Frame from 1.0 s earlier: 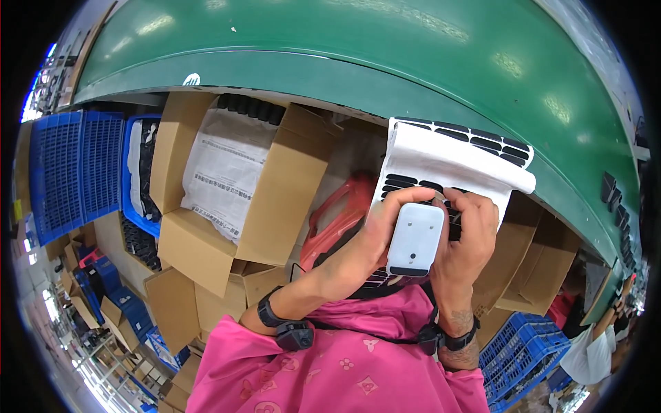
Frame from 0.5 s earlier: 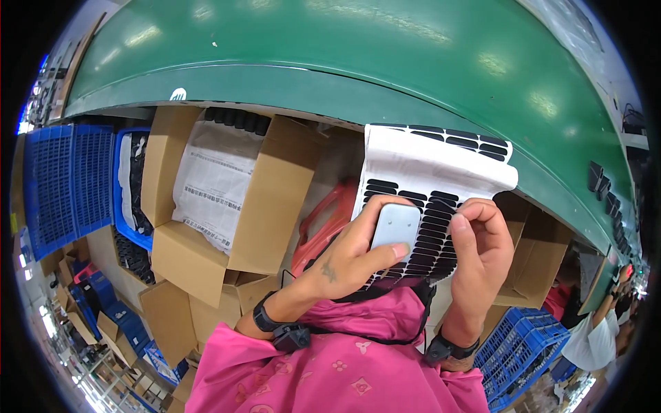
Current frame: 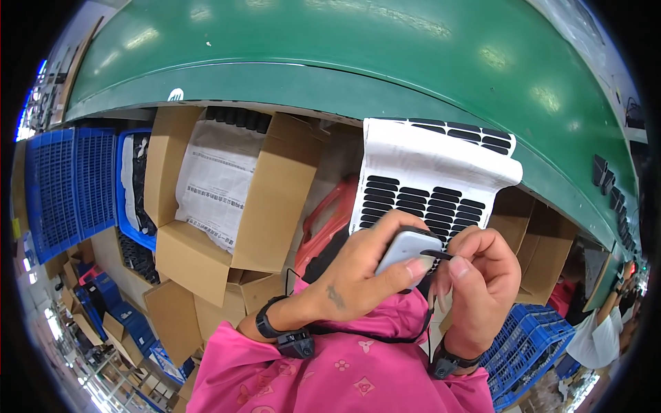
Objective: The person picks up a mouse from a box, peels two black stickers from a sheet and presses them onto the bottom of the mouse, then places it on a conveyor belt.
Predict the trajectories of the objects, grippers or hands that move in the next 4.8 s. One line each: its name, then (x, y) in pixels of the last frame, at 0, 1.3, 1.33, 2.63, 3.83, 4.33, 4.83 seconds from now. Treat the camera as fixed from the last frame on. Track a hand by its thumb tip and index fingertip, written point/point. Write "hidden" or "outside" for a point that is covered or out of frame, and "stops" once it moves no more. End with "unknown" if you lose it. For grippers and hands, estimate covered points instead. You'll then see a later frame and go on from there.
black mouse with pale gray underside: (410, 253) (421, 274) (423, 275) (432, 277) (420, 271) (417, 271) (410, 276)
black oblong sticker: (437, 254) (455, 278) (451, 280) (445, 275) (429, 270) (426, 270) (415, 259)
left hand: (414, 269)/(423, 232) (431, 301)/(431, 236) (432, 304)/(434, 240) (434, 300)/(439, 244) (415, 295)/(424, 243) (413, 296)/(421, 243) (401, 275)/(413, 241)
right hand: (455, 261)/(460, 253) (470, 281)/(471, 275) (468, 283)/(470, 276) (463, 279)/(468, 276) (435, 275)/(449, 270) (432, 273)/(447, 272) (461, 265)/(456, 263)

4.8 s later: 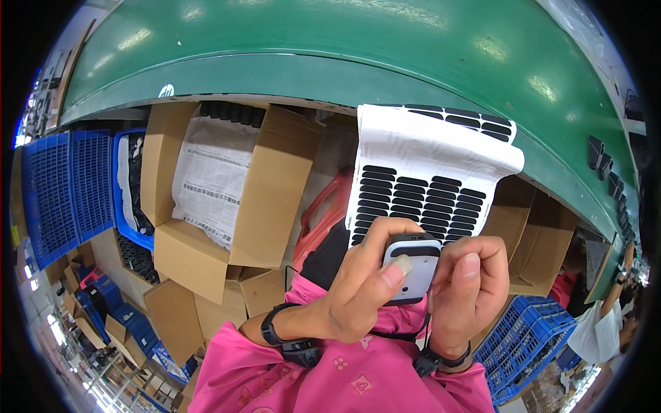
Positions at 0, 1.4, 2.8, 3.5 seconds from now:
black mouse with pale gray underside: (411, 268) (363, 227) hidden hidden
black oblong sticker: (415, 251) (367, 206) hidden hidden
left hand: (401, 268)/(413, 232) (319, 217)/(346, 167) (260, 143)/(259, 139) (275, 156)/(272, 150)
right hand: (463, 257)/(458, 254) (379, 255)/(401, 209) (567, 188)/(555, 179) (534, 189)/(559, 175)

